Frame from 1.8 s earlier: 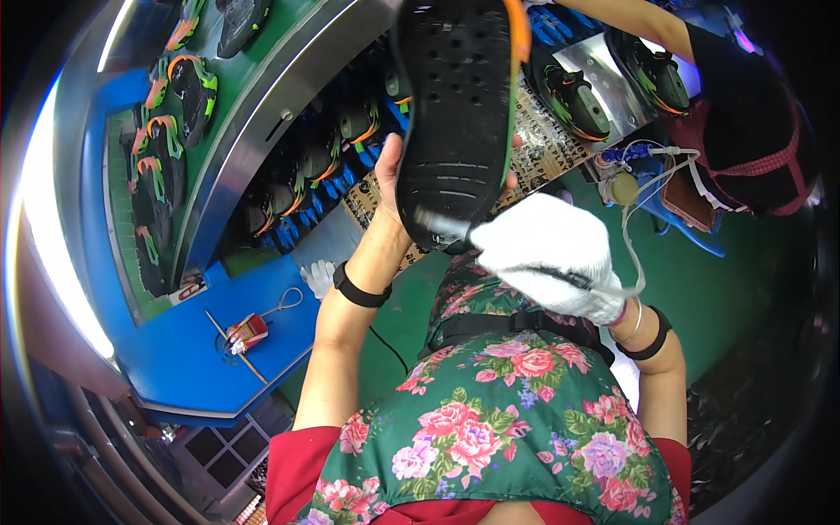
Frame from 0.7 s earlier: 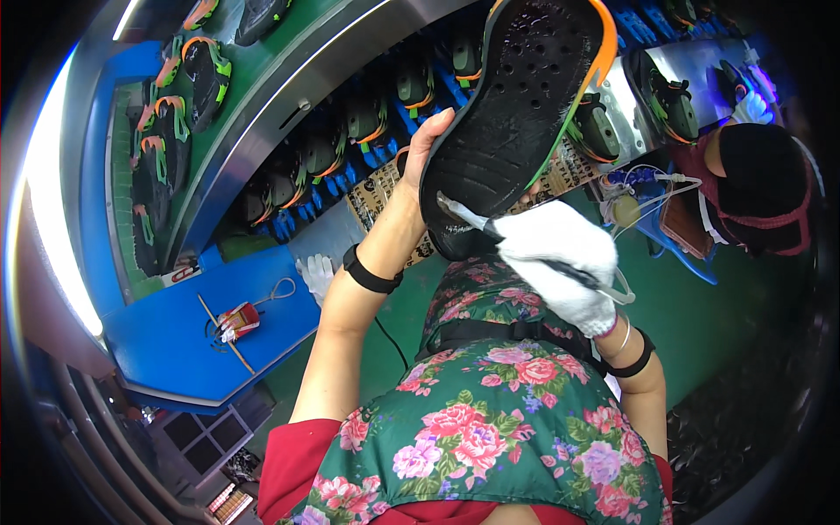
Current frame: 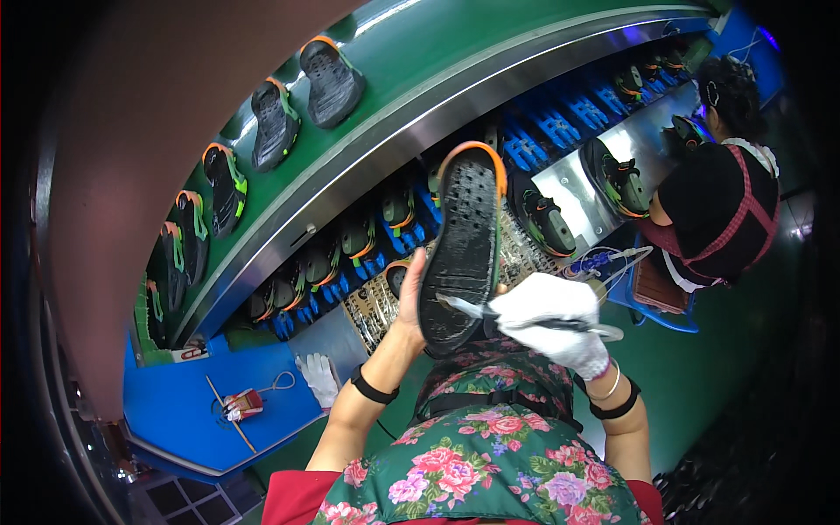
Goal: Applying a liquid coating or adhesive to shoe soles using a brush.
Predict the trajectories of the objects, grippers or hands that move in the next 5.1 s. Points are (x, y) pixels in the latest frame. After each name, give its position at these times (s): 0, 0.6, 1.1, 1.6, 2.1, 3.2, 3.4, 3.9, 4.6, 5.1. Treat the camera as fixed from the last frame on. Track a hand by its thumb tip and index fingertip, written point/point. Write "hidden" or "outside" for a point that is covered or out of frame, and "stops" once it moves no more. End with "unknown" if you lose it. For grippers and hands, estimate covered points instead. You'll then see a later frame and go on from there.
glue brush with feed tube: (487, 314) (550, 283) (535, 264) (514, 242) (513, 244) (505, 237) (502, 231) (493, 190) (497, 206) (503, 196)
black sole with orange and green trim: (465, 245) (413, 63) (401, 47) stops
black sole with orange and green trim: hidden outside outside outside outside (485, 328) (508, 311) (493, 242) (518, 224) (499, 237)
left hand: (414, 243)/(477, 239) (380, 82)/(417, 73) (429, 40)/(466, 55) (597, 13)/outside (571, 7)/outside (422, 249)/(454, 250) (434, 291)/(523, 286) (418, 257)/(475, 217) (437, 248)/(513, 208) (429, 252)/(487, 224)
right hand: (506, 328)/(504, 319) (566, 291)/(563, 275) (546, 269)/(540, 257) (515, 245)/(510, 238) (514, 249)/(507, 240) (530, 248)/(519, 228) (524, 246)/(515, 225) (521, 223)/(510, 192) (537, 252)/(523, 225) (532, 259)/(516, 233)

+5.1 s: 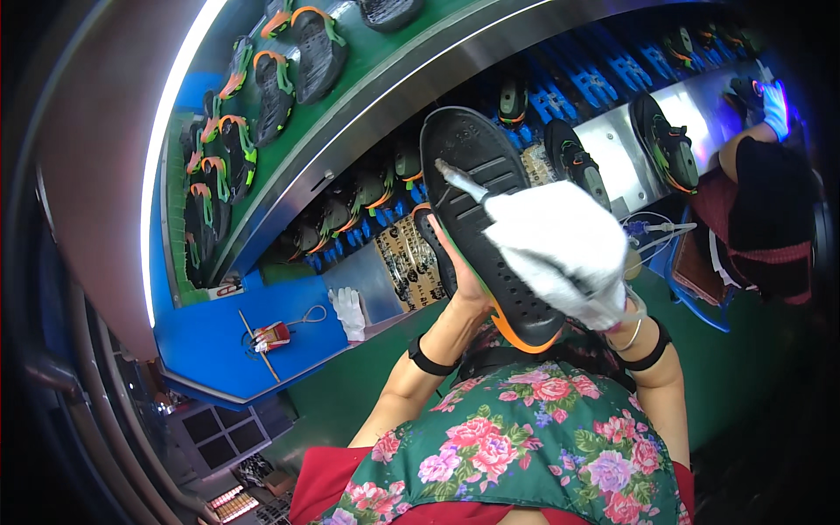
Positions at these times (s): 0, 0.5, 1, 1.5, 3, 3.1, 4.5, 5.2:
glue brush with feed tube: (486, 198) (483, 254) (495, 246) (501, 265) (510, 272) (507, 272) (528, 249) (519, 263)
black sole with orange and green trim: (488, 230) (480, 219) (479, 215) (465, 201) (445, 156) (445, 155) (523, 155) (535, 193)
left hand: (425, 227)/(493, 198) (423, 220)/(477, 195) (404, 208)/(505, 195) (383, 206)/(488, 176) (348, 193)/(472, 144) (349, 191)/(472, 141) (432, 124)/(548, 143) (500, 139)/(548, 168)
right hand: (511, 269)/(487, 249) (511, 285)/(497, 270) (514, 292)/(495, 279) (524, 300)/(510, 282) (528, 305)/(511, 297) (526, 308)/(508, 300) (544, 292)/(536, 281) (546, 293)/(534, 288)

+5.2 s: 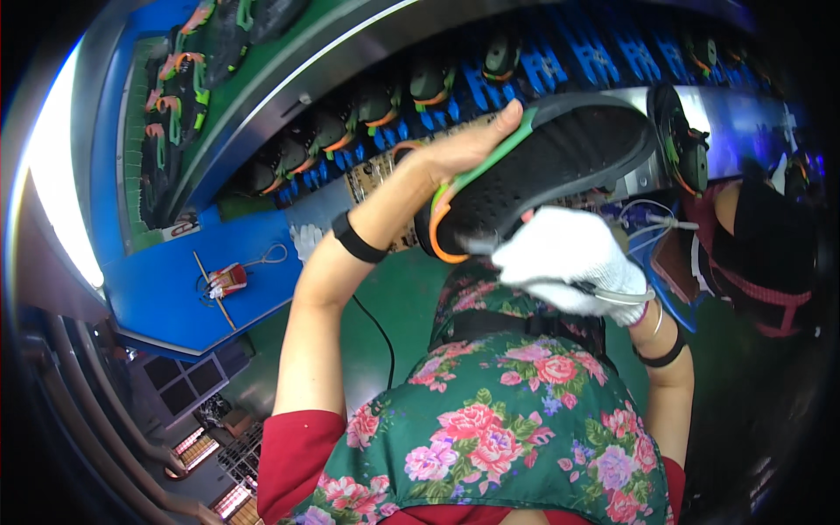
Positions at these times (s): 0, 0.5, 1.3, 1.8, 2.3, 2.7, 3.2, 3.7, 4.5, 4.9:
glue brush with feed tube: (500, 249) (552, 176) (571, 144) (562, 139) (526, 176) (543, 186) (535, 208) (538, 254) (563, 232) (568, 240)
black sole with orange and green trim: (535, 171) (525, 170) (530, 178) (532, 178) (521, 148) (507, 130) (502, 103) (499, 98) (593, 128) (613, 137)
left hand: (503, 96)/(552, 140) (511, 163)/(538, 163) (458, 173)/(547, 178) (478, 180)/(554, 185) (453, 147)/(558, 150) (442, 129)/(542, 110) (427, 111)/(550, 89) (422, 106)/(541, 78) (486, 95)/(596, 121) (522, 102)/(578, 121)
right hand: (525, 290)/(513, 284) (574, 201)/(569, 184) (583, 220)/(577, 187) (561, 234)/(551, 185) (550, 234)/(541, 199) (557, 235)/(554, 216) (534, 264)/(529, 257) (551, 288)/(555, 273) (569, 287)/(567, 280) (571, 302)/(567, 289)

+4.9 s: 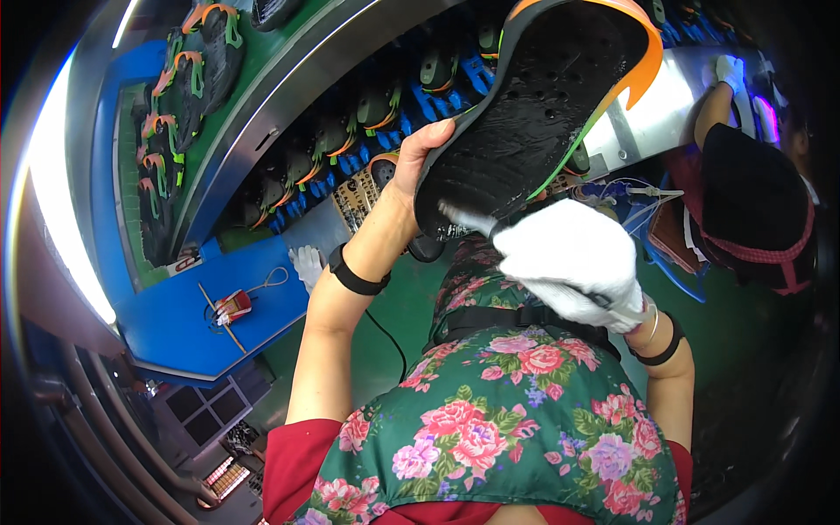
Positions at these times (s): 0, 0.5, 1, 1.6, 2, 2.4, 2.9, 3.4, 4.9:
glue brush with feed tube: (496, 230) (491, 238) (563, 106) (499, 238) (561, 102) (627, 163) (586, 189) (575, 192) (586, 200)
black sole with orange and green trim: (532, 121) (509, 98) (514, 147) (479, 86) (496, 96) outside outside outside outside
left hand: (437, 111)/(511, 113) (437, 101)/(510, 101) (457, 144)/(526, 151) (416, 91)/(503, 88) (416, 96)/(479, 83) (262, 32)/outside outside (434, 175)/(386, 162) outside
right hand: (513, 289)/(499, 276) (515, 256)/(513, 246) (567, 153)/(562, 127) (509, 244)/(500, 223) (552, 151)/(554, 131) (638, 186)/(639, 164) (606, 200)/(601, 180) (597, 199)/(591, 178) (604, 203)/(598, 185)

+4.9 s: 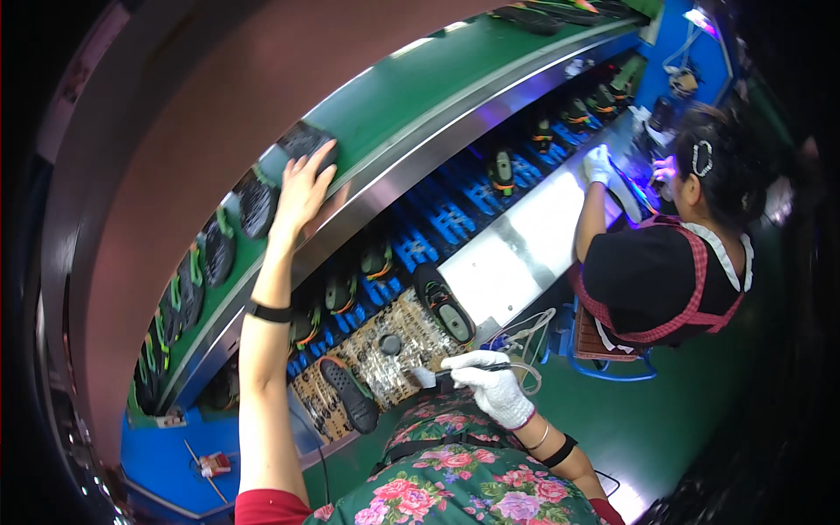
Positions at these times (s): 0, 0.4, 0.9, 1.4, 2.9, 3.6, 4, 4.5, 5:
glue brush with feed tube: (442, 378) (430, 363) (405, 350) (404, 351) (401, 341) (343, 361) (344, 369) (327, 364) (320, 366)
black sole with orange and green trim: (307, 144) (299, 150) (269, 190) stops
black sole with orange and green trim: (528, 20) (528, 20) (528, 20) (529, 19) (270, 272) (354, 403) (310, 393) (275, 395) (295, 387)
left hand: (329, 168)/(330, 142) (343, 172)/(341, 142) (506, 90)/(510, 71) (527, 59)/(527, 51) (191, 278)/(192, 262) (327, 365)/(381, 357) (326, 371)/(374, 361) (313, 369)/(350, 346) (317, 373)/(363, 350)
right hand: (458, 375)/(451, 364) (443, 363)/(436, 352) (407, 351)/(403, 345) (403, 351)/(398, 346) (409, 342)/(406, 333) (359, 363)/(350, 350) (358, 381)/(353, 363) (344, 385)/(335, 376) (343, 403)/(318, 384)

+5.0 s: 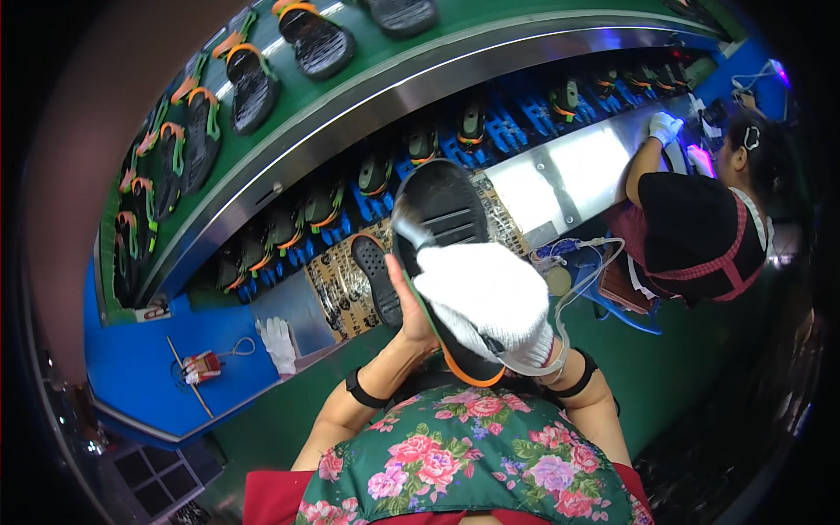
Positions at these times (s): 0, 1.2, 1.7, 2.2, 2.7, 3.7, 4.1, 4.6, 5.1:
glue brush with feed tube: (429, 245) (462, 235) (440, 281) (441, 275) (441, 281) (466, 286) (469, 288) (459, 297) (488, 271)
black sole with orange and green trim: (449, 269) (436, 259) (426, 240) (408, 221) (390, 207) (388, 189) (398, 185) (408, 180) (420, 177)
left hand: (367, 262)/(449, 237) (384, 253)/(435, 234) (367, 227)/(457, 218) (338, 217)/(441, 218) (309, 222)/(421, 197) (297, 218)/(431, 187) (304, 211)/(440, 183) (314, 195)/(441, 165) (327, 183)/(450, 151)
right hand: (450, 302)/(429, 271) (468, 294)/(456, 277) (462, 317)/(446, 302) (456, 319)/(441, 304) (459, 314)/(452, 300) (482, 319)/(473, 304) (487, 320)/(479, 306) (476, 332)/(465, 321) (502, 295)/(505, 286)

